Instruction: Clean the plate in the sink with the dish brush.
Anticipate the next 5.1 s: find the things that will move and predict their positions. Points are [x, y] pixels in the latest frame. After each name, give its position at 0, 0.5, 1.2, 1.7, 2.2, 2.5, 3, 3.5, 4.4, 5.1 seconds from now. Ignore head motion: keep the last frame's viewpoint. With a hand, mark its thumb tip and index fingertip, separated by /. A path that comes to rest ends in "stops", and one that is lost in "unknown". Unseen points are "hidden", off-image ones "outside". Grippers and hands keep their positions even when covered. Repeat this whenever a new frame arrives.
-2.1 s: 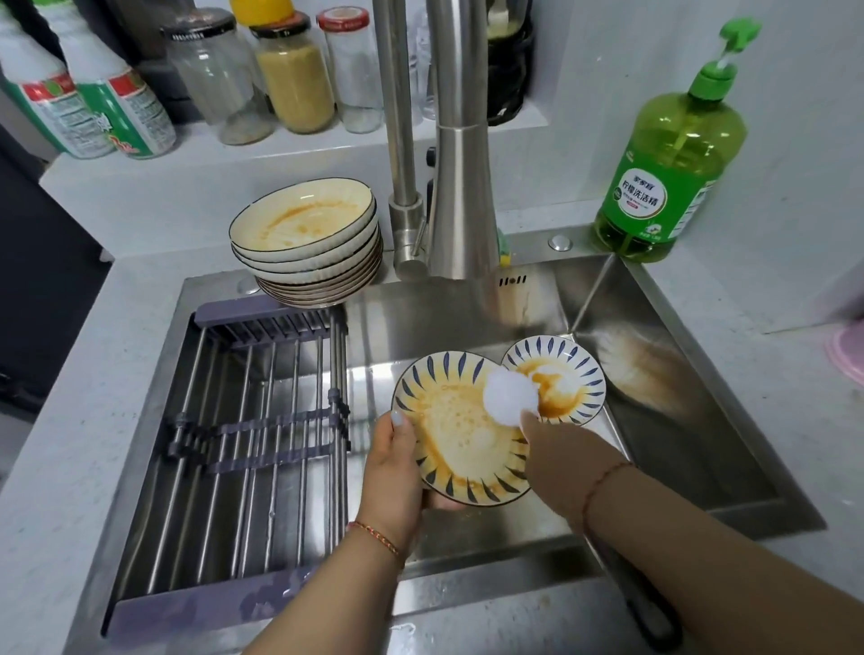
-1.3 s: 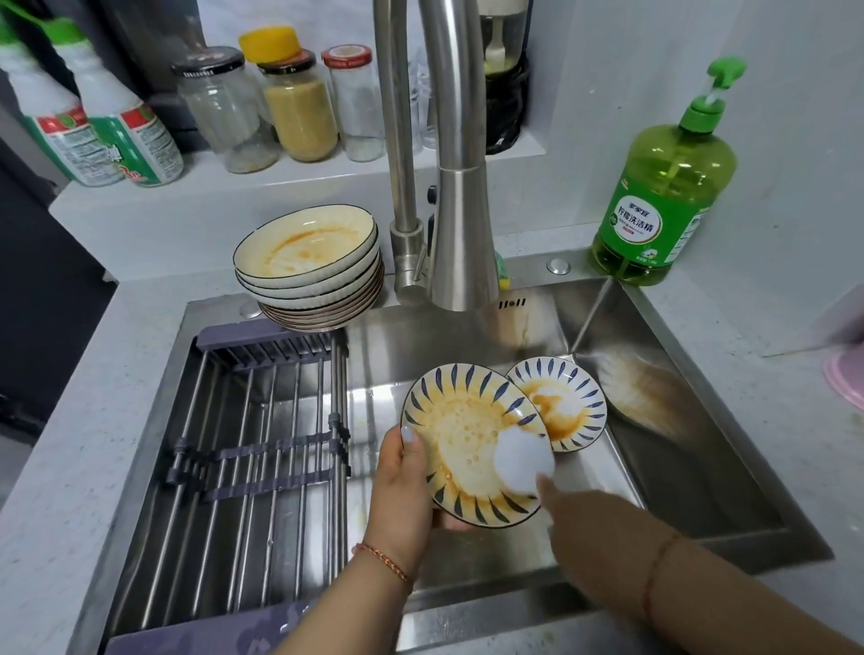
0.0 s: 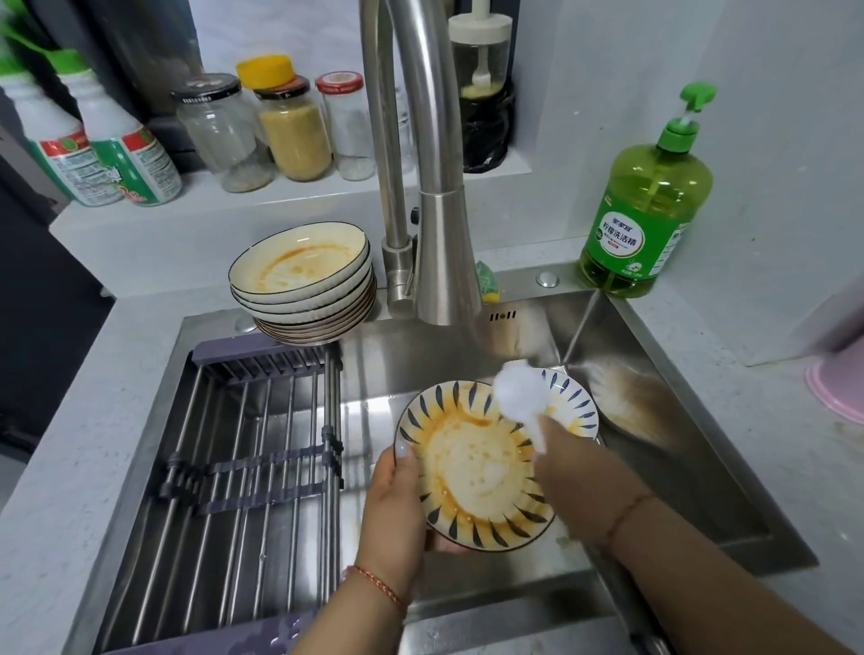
blue-striped ceramic plate: [474, 466] [488, 468] [486, 469] [480, 449] [477, 451] [457, 469] [436, 437] [456, 454] [439, 471] [442, 448]
white long-handled dish brush: [537, 432] [581, 510] [571, 481] [469, 511] [471, 508] [535, 455] [543, 474] [552, 437] [482, 466] [537, 448]
left hand: [402, 436]/[432, 437] [414, 442]/[453, 463] [473, 512]/[472, 481] [453, 494]/[458, 482] [464, 492]/[457, 468] [447, 494]/[444, 477] [439, 463]/[416, 428] [431, 456]/[419, 412] [452, 465]/[432, 451] [443, 467]/[424, 441]
right hand: [547, 441]/[539, 407] [541, 470]/[552, 482] [564, 456]/[538, 462] [471, 504]/[442, 440] [470, 502]/[446, 440] [534, 441]/[514, 410] [535, 469]/[524, 482] [498, 448]/[517, 433] [481, 469]/[462, 412] [538, 461]/[532, 482]

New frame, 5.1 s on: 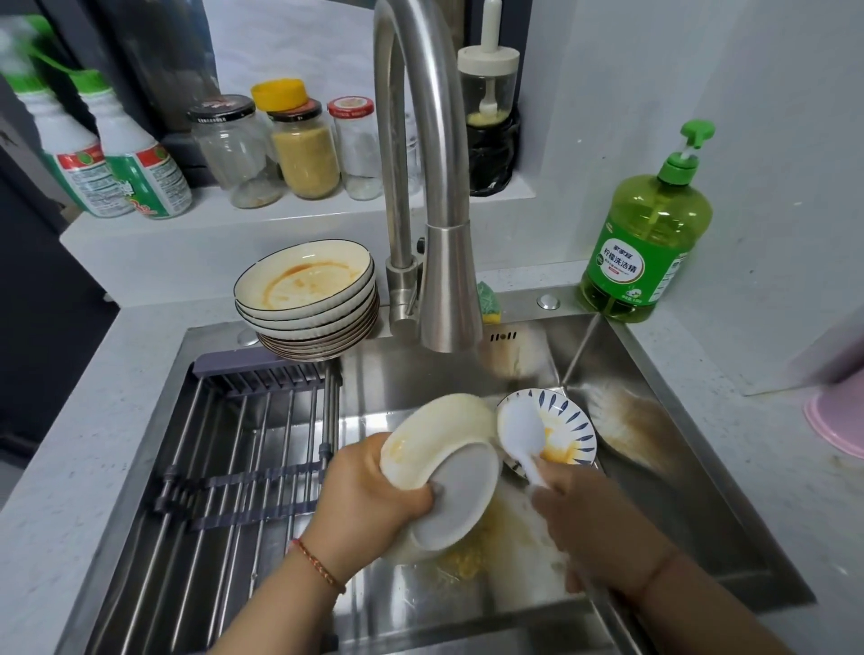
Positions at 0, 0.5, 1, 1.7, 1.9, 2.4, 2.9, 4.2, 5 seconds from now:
blue-striped ceramic plate: [440, 473] [454, 453] [468, 527] [454, 477] [481, 469] [485, 464] [474, 462] [451, 504] [427, 471]
white long-handled dish brush: [536, 475] [550, 481] [565, 474] [540, 486] [475, 527] [477, 528] [475, 517] [542, 459] [489, 469]
left hand: [441, 492]/[423, 464] [445, 484]/[422, 433] [443, 505]/[452, 478] [451, 504]/[430, 472] [461, 507]/[439, 481] [458, 516]/[440, 505] [447, 504]/[431, 491] [436, 513]/[427, 448] [430, 494]/[411, 469]
right hand: [536, 489]/[530, 510] [501, 462]/[512, 476] [512, 496]/[535, 462] [537, 498]/[514, 442] [474, 530]/[446, 451] [474, 538]/[439, 452] [472, 513]/[448, 431] [489, 494]/[507, 429] [507, 476]/[489, 430]

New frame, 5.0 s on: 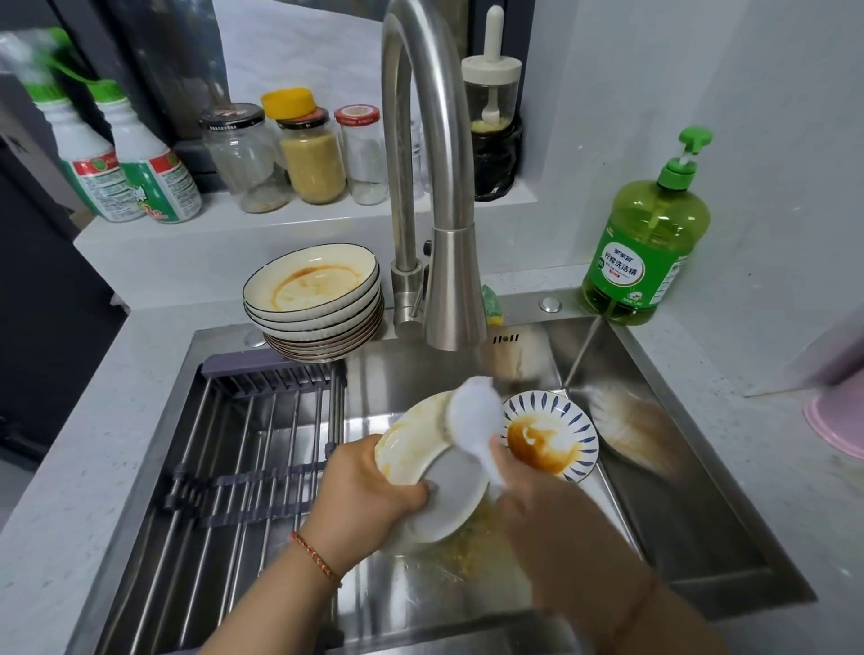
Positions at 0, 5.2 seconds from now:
blue-striped ceramic plate: [432, 469] [310, 274]

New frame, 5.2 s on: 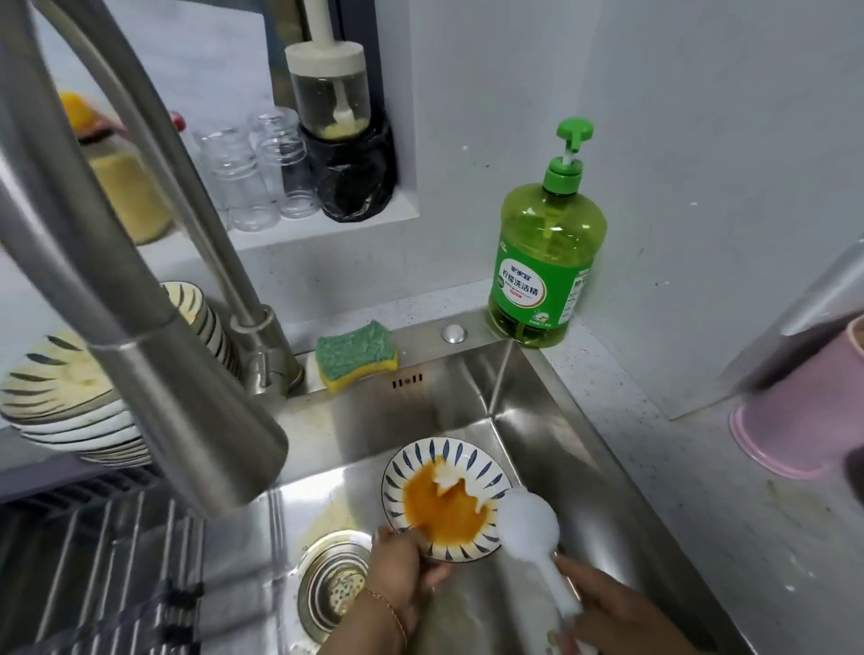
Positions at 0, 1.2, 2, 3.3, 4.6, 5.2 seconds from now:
blue-striped ceramic plate with brown sauce: hidden [312, 636] [286, 653] [304, 641] [315, 602] [303, 654]
white long-handled dish brush: hidden outside outside outside outside [431, 637]

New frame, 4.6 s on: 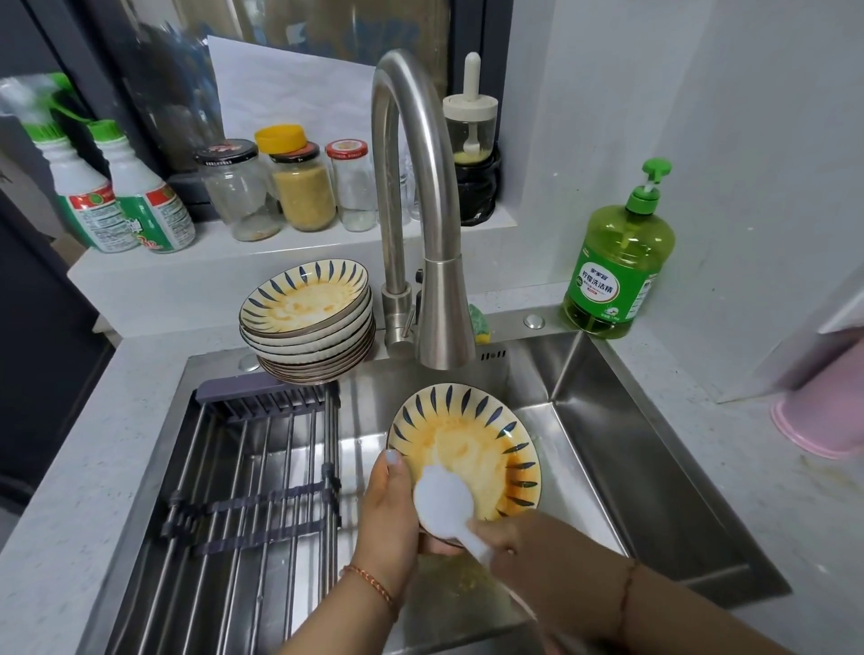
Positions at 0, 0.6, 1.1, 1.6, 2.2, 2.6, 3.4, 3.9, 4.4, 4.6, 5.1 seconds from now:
blue-striped ceramic plate with brown sauce: [464, 462] [457, 490] [483, 519] [495, 521] [489, 513] [470, 502] [474, 505] [440, 494] [442, 524] [426, 518] [439, 512]
white long-handled dish brush: [473, 542] [530, 510] [491, 482] [471, 538] [475, 542] [550, 472] [553, 551] [536, 512] [488, 491] [474, 513] [444, 565]
left hand: [392, 443]/[426, 447] [395, 467]/[416, 458] [411, 484]/[445, 481] [409, 493]/[445, 493] [410, 483]/[446, 485] [397, 474]/[423, 470] [497, 611]/[503, 518] [440, 543]/[432, 526] [446, 547]/[438, 530] [434, 533]/[423, 509] [439, 531]/[423, 510]
right hand: [479, 534]/[463, 527] [547, 522]/[527, 485] [502, 487]/[488, 467] [497, 529]/[489, 516] [483, 530]/[473, 506] [551, 474]/[545, 443] [517, 518]/[520, 535] [526, 485]/[509, 488] [480, 496]/[458, 447] [480, 508]/[460, 450] [441, 567]/[419, 490]

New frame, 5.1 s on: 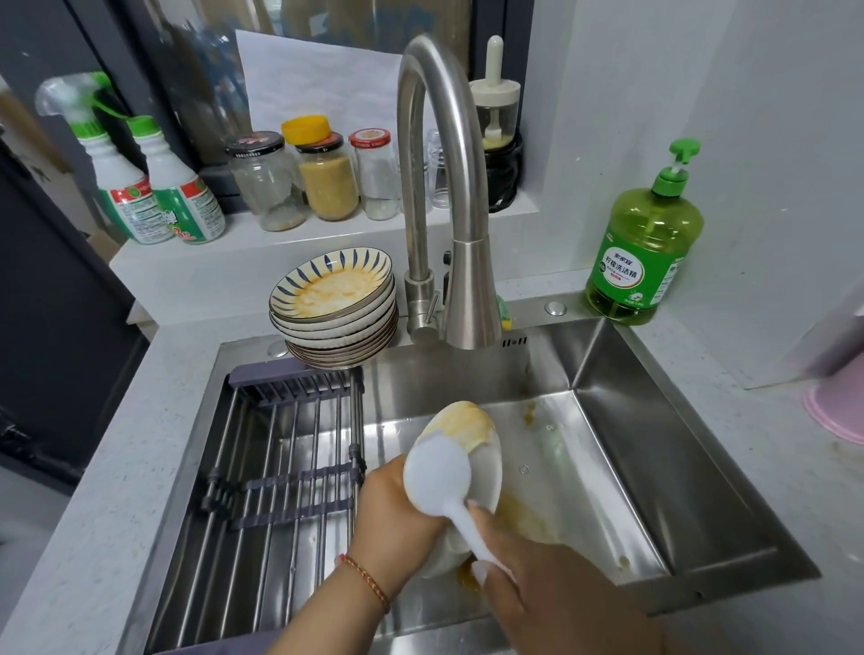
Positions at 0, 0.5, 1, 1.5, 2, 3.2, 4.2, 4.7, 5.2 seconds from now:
blue-striped ceramic plate with brown sauce: [466, 486] [466, 480] [458, 480] [470, 502] [471, 492] [466, 473] [438, 459] [468, 486] [476, 476]
white long-handled dish brush: [473, 533] [465, 536] [565, 473] [554, 458] [547, 435] [543, 451] [537, 464] [557, 453] [560, 429]
left hand: [466, 503]/[450, 484] [471, 510]/[452, 503] [464, 505]/[444, 463] [459, 492]/[445, 442] [462, 496]/[459, 458] [462, 492]/[448, 475] [442, 476]/[416, 447] [458, 485]/[446, 435] [468, 492]/[462, 455]
right hand: [470, 535]/[448, 463] [464, 534]/[456, 451] [518, 469]/[549, 475] [515, 483]/[530, 459] [509, 479]/[510, 424] [542, 450]/[518, 446] [506, 472]/[524, 481] [512, 483]/[531, 453] [517, 482]/[524, 418]

